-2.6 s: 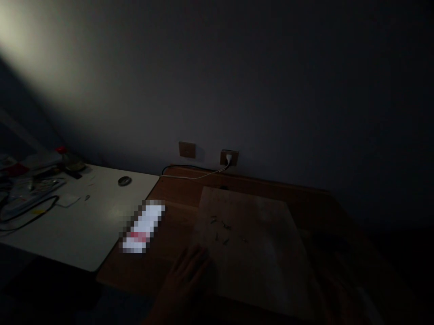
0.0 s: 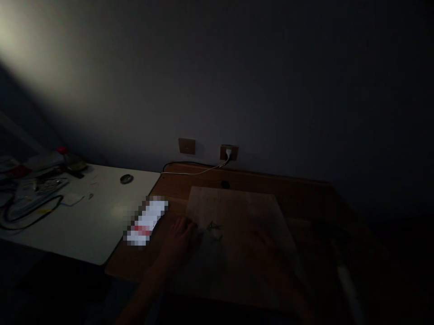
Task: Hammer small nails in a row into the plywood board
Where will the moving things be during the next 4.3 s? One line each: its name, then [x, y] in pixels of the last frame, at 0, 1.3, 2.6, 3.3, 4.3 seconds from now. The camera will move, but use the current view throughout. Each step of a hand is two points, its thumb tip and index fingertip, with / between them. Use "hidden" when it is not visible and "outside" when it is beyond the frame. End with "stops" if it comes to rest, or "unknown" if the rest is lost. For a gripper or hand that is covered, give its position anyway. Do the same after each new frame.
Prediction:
mallet with black head and pale handle: [340, 265] [339, 262] [225, 219] [269, 239] [273, 239]
left hand: [195, 236]/[196, 230] [206, 199]/[210, 198] [204, 200]/[206, 192] [219, 229]/[222, 229] [210, 198]/[214, 198]
right hand: [251, 240]/[246, 229] [332, 259]/[330, 258] [222, 220]/[223, 213] [260, 232]/[261, 227] [261, 232]/[261, 228]

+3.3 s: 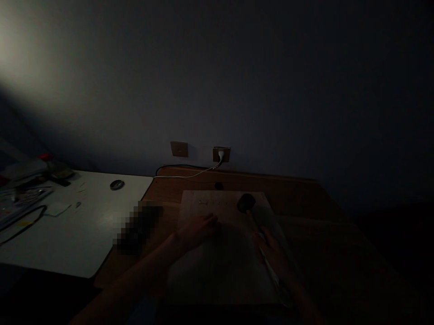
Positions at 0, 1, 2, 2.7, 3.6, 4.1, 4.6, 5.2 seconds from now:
mallet with black head and pale handle: [260, 238] [262, 238] [260, 239] [253, 236] [244, 230] [259, 237] stops
left hand: [213, 232]/[216, 231] [203, 200]/[208, 200] [204, 201]/[208, 201] [204, 203]/[209, 198] [210, 214]/[216, 206] [229, 227]/[231, 226] [209, 203]/[215, 201] [210, 204]/[215, 202]
right hand: [253, 231]/[254, 227] [254, 232]/[254, 228] [254, 231]/[255, 227] [246, 226]/[247, 223] [238, 222]/[238, 218] [250, 227]/[250, 223] [250, 228]/[250, 224] [249, 229]/[248, 226]

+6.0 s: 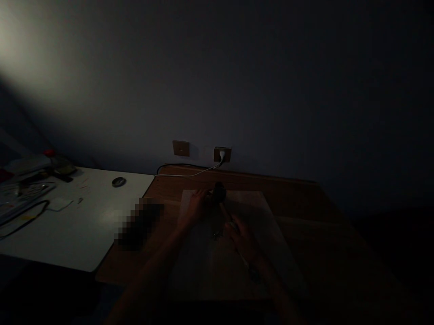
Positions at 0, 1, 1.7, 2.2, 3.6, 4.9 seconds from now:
mallet with black head and pale handle: [233, 226] [250, 235] [248, 232] [240, 227] [265, 241] [247, 227]
left hand: [207, 203]/[211, 192] [213, 201]/[219, 200] [214, 201]/[219, 197] [212, 202]/[216, 191] [221, 201]/[226, 201] [221, 202]/[225, 187]
right hand: [227, 223]/[228, 218] [243, 228]/[242, 225] [241, 225]/[239, 223] [235, 221]/[236, 216] [261, 236]/[256, 232] [242, 221]/[242, 217]

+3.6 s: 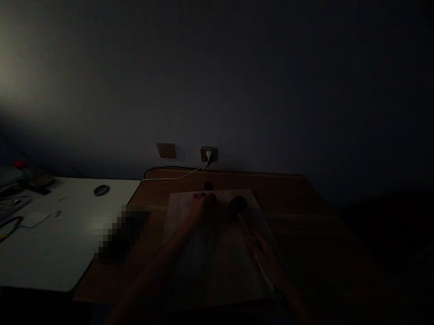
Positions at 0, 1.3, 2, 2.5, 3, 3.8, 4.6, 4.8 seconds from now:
mallet with black head and pale handle: [252, 240] [235, 227] [253, 241] [254, 242] [255, 241] [253, 236] [254, 235] [261, 241]
left hand: [209, 202]/[215, 201] [210, 203]/[213, 188] [205, 245]/[210, 247] [217, 225]/[218, 230] [216, 203]/[222, 201] [219, 202]/[223, 199] [207, 221]/[213, 216] [215, 221]/[221, 213]
right hand: [247, 236]/[245, 231] [229, 222]/[230, 217] [248, 235]/[248, 230] [249, 234]/[250, 229] [251, 234]/[250, 229] [246, 228]/[244, 224] [246, 227]/[246, 223] [255, 232]/[253, 229]

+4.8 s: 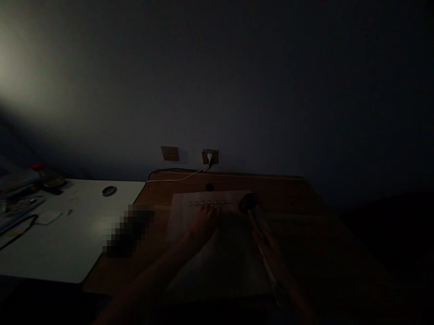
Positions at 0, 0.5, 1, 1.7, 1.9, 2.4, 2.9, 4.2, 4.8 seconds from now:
mallet with black head and pale handle: [260, 239] [263, 243] [264, 244] [250, 227] [251, 227] [268, 248] [270, 251] [262, 230] [261, 247]
left hand: [216, 220]/[222, 213] [226, 199]/[231, 199] [227, 201]/[232, 199] [226, 204]/[229, 191] [214, 221]/[227, 213] [215, 234]/[218, 235] [239, 202]/[242, 199] [236, 202]/[239, 193] [236, 202]/[239, 192]
right hand: [254, 230]/[253, 228] [259, 237]/[257, 233] [261, 237]/[259, 233] [245, 218]/[246, 214] [245, 220]/[245, 216] [265, 240]/[263, 233] [267, 243]/[265, 237] [258, 221]/[256, 217] [261, 229]/[250, 231]

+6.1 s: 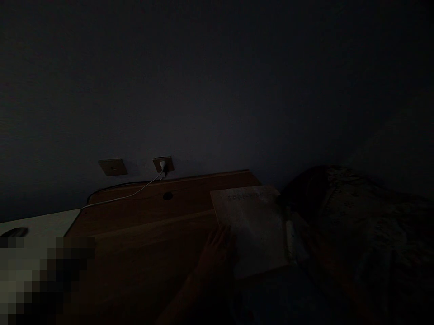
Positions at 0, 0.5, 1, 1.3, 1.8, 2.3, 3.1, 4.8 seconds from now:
plywood board: [255, 227] [236, 234] [193, 250] [189, 247] stops
left hand: [236, 253]/[237, 236] [200, 265]/[207, 247] [153, 240]/[160, 226] [165, 214]/[171, 214] [168, 208]/[169, 208] [168, 196]/[169, 201] [180, 206]/[179, 206] [187, 238]/[191, 227]
right hand: [305, 240]/[299, 229] [289, 258]/[277, 245] [227, 203]/[225, 203] [209, 200]/[210, 200] [208, 194]/[212, 198] [210, 188]/[207, 194] [205, 186]/[200, 194] unknown

